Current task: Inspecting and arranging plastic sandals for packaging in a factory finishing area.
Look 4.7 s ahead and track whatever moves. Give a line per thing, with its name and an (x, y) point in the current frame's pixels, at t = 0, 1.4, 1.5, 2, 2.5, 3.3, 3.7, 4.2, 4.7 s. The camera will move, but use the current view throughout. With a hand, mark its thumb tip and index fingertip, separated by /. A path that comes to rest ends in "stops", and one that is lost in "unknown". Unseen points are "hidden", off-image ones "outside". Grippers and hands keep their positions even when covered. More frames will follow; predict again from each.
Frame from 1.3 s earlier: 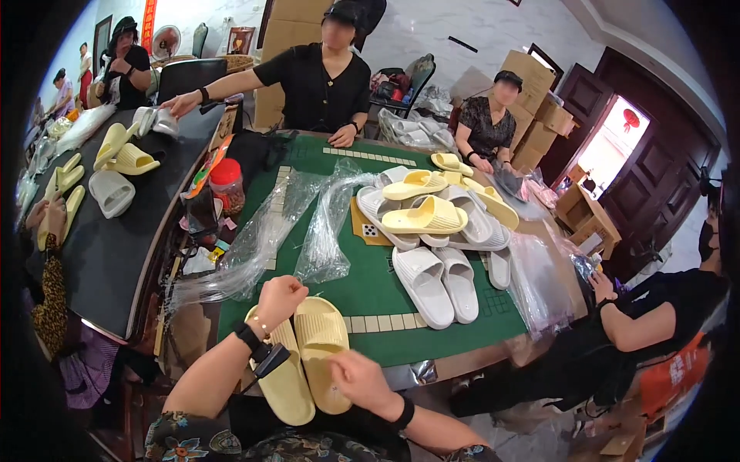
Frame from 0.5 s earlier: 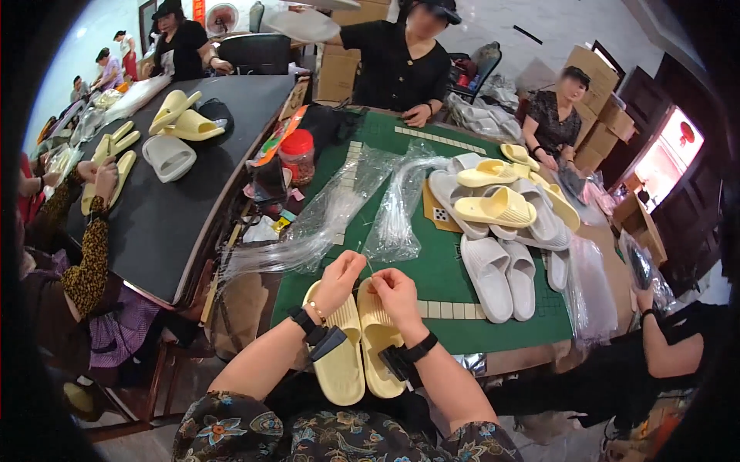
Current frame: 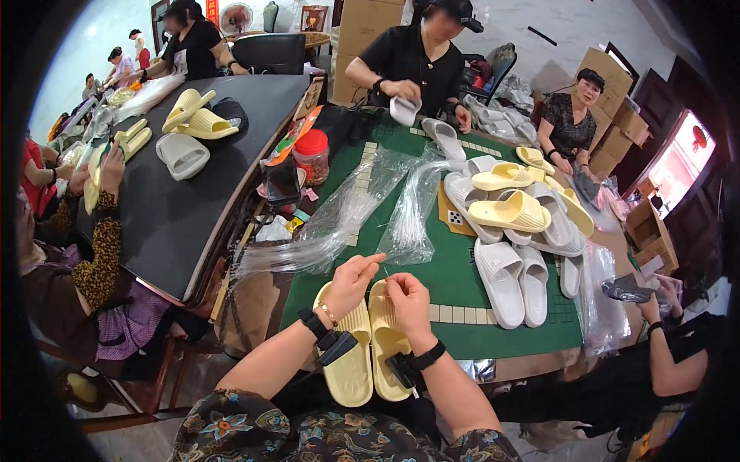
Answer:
left hand: (373, 265)/(381, 256) (377, 272)/(382, 268) (380, 275)/(384, 271) (370, 274)/(376, 273) (381, 274)/(384, 272) (369, 274)/(369, 276) (371, 279)/(371, 282) (375, 280)/(375, 284) (394, 281)/(394, 281)

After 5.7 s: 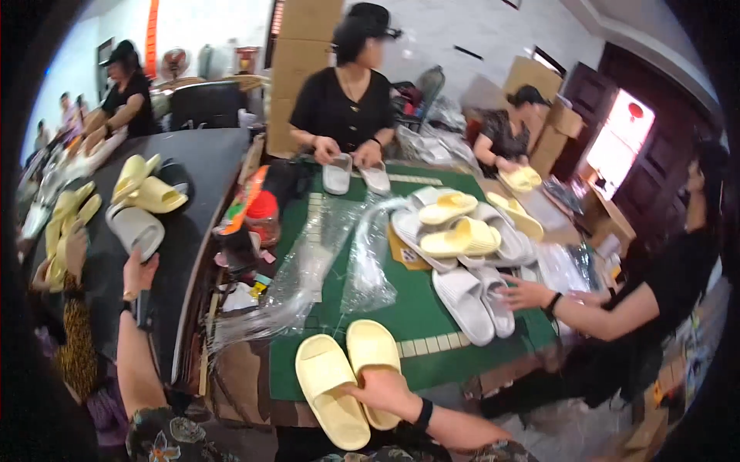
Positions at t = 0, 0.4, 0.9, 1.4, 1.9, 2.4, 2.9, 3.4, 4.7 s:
yellow slide sandal: (331, 389) (363, 377) (499, 256) (509, 278) stops
yellow slide sandal: (376, 367) (404, 344) (538, 274) (532, 268) stops
light gray slide sandal: (138, 233) (147, 251) (203, 319) (359, 407) (348, 373) (350, 375) (348, 381) (343, 377) (343, 377)
light gray slide sandal: hidden hidden (193, 224) (412, 326) (440, 343) (403, 372) (401, 370) (393, 371) (392, 374)
left hand: (136, 245)/(143, 244) (133, 269)/(137, 264) (184, 356)/(184, 334) (317, 415)/(322, 393) (310, 396)/(308, 376) (328, 342)/(307, 315) (332, 382)/(339, 353) (282, 343)/(277, 344) (374, 392)/(374, 390)
right hand: (344, 388)/(368, 387) (384, 373)/(393, 371) (495, 290)/(499, 291) (444, 321)/(422, 316) (467, 336)/(450, 329) (429, 321)/(423, 314) (416, 364)/(419, 333) (422, 382)/(428, 351) (396, 395)/(387, 375)

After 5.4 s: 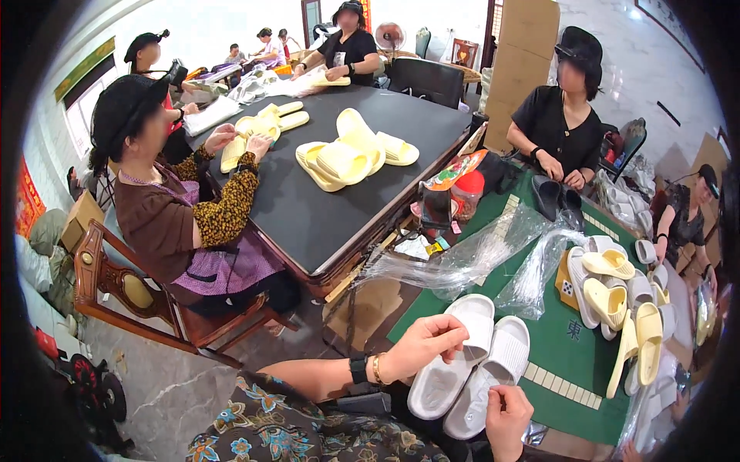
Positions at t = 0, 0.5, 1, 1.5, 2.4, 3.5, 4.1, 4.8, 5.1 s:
thin clear plastic tie: (474, 365) (438, 420) (450, 386) (468, 360) hidden (497, 316) (498, 318) (496, 320) hidden
left hand: (463, 335)/(465, 341) (423, 400)/(414, 402) (429, 377)/(420, 380) (453, 357)/(442, 355) (449, 293)/(444, 291) (492, 316)/(495, 310) (493, 319)/(498, 309) (489, 323)/(499, 313) (498, 327)/(507, 320)
right hand: (493, 392)/(495, 393) (466, 423)/(469, 422) (475, 397)/(479, 398) (490, 389)/(497, 372) (526, 330)/(528, 334) (501, 322)/(499, 323) (498, 324)/(497, 325) (495, 333)/(496, 334) (505, 338)/(503, 338)

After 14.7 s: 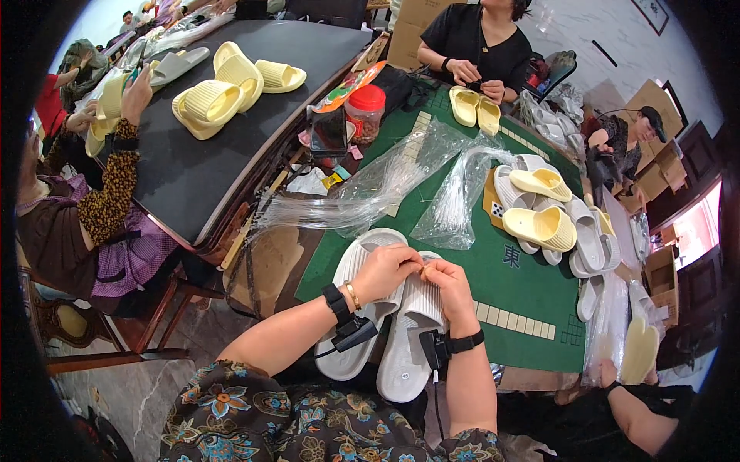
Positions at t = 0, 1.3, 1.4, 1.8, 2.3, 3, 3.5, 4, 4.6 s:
left hand: (416, 267)/(417, 263) (420, 259)/(420, 254) (420, 259)/(420, 254) (420, 259)/(418, 254) (418, 257)/(416, 254) (420, 264)/(419, 261) (422, 263)/(418, 262) (425, 268)/(424, 263) (268, 155)/(249, 138)
right hand: (427, 270)/(421, 276) (428, 258)/(427, 258) (428, 259)/(427, 258) (430, 260)/(428, 259) (428, 259)/(425, 258) (428, 262)/(425, 260) (431, 262)/(432, 262) (432, 264)/(433, 269) (449, 302)/(450, 301)

